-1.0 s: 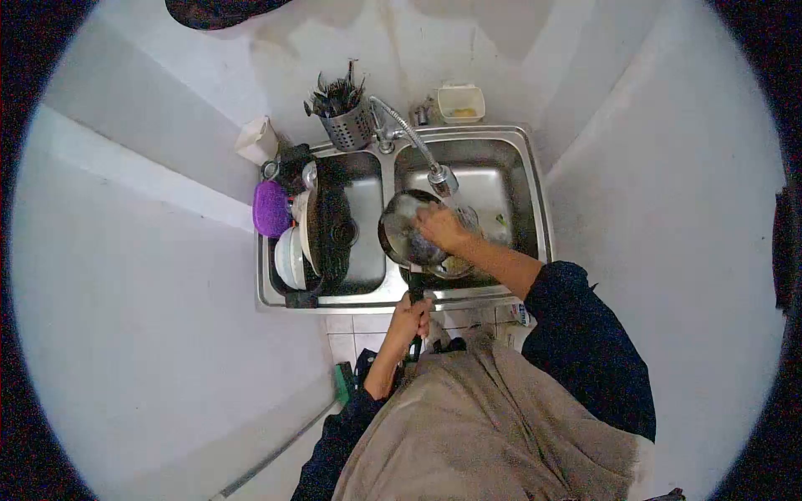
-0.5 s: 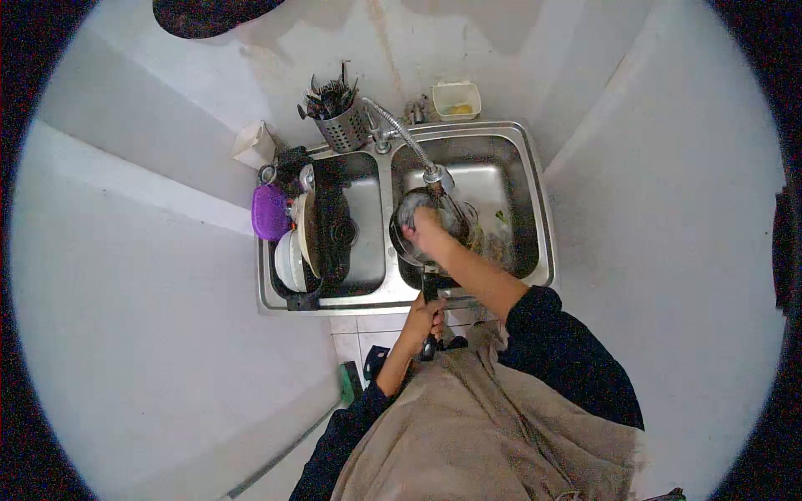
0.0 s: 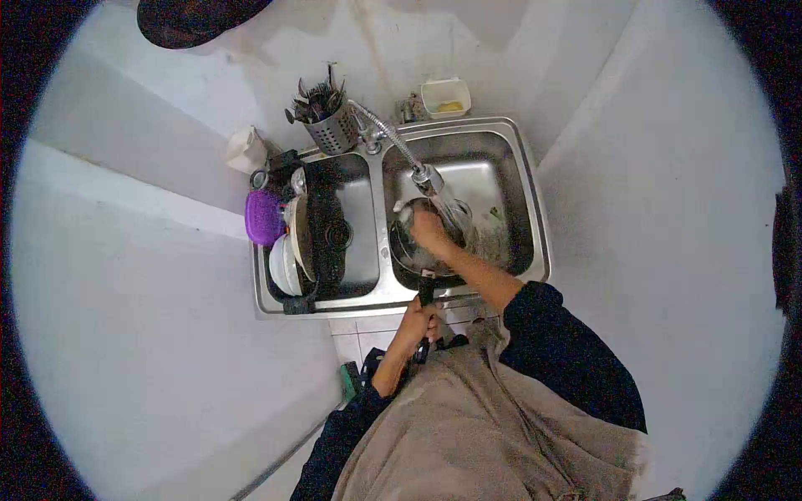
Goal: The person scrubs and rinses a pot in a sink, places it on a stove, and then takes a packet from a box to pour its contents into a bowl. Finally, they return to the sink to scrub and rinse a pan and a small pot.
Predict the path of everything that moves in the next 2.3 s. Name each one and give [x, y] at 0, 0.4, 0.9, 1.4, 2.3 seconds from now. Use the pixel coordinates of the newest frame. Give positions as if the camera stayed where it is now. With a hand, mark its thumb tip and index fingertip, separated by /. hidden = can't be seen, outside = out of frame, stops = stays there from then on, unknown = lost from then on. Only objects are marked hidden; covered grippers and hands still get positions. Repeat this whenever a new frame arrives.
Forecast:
small steel pot with black handle: [429, 237] [419, 233] [441, 236] [460, 222] [478, 213]
left hand: [439, 305]/[433, 304] [429, 300]/[425, 299] [441, 298]/[428, 289] [471, 270]/[470, 284] [493, 265]/[489, 271]
right hand: [415, 229]/[415, 215] [429, 245]/[428, 241] [429, 224]/[426, 223] [496, 215]/[512, 214] [489, 231]/[493, 213]

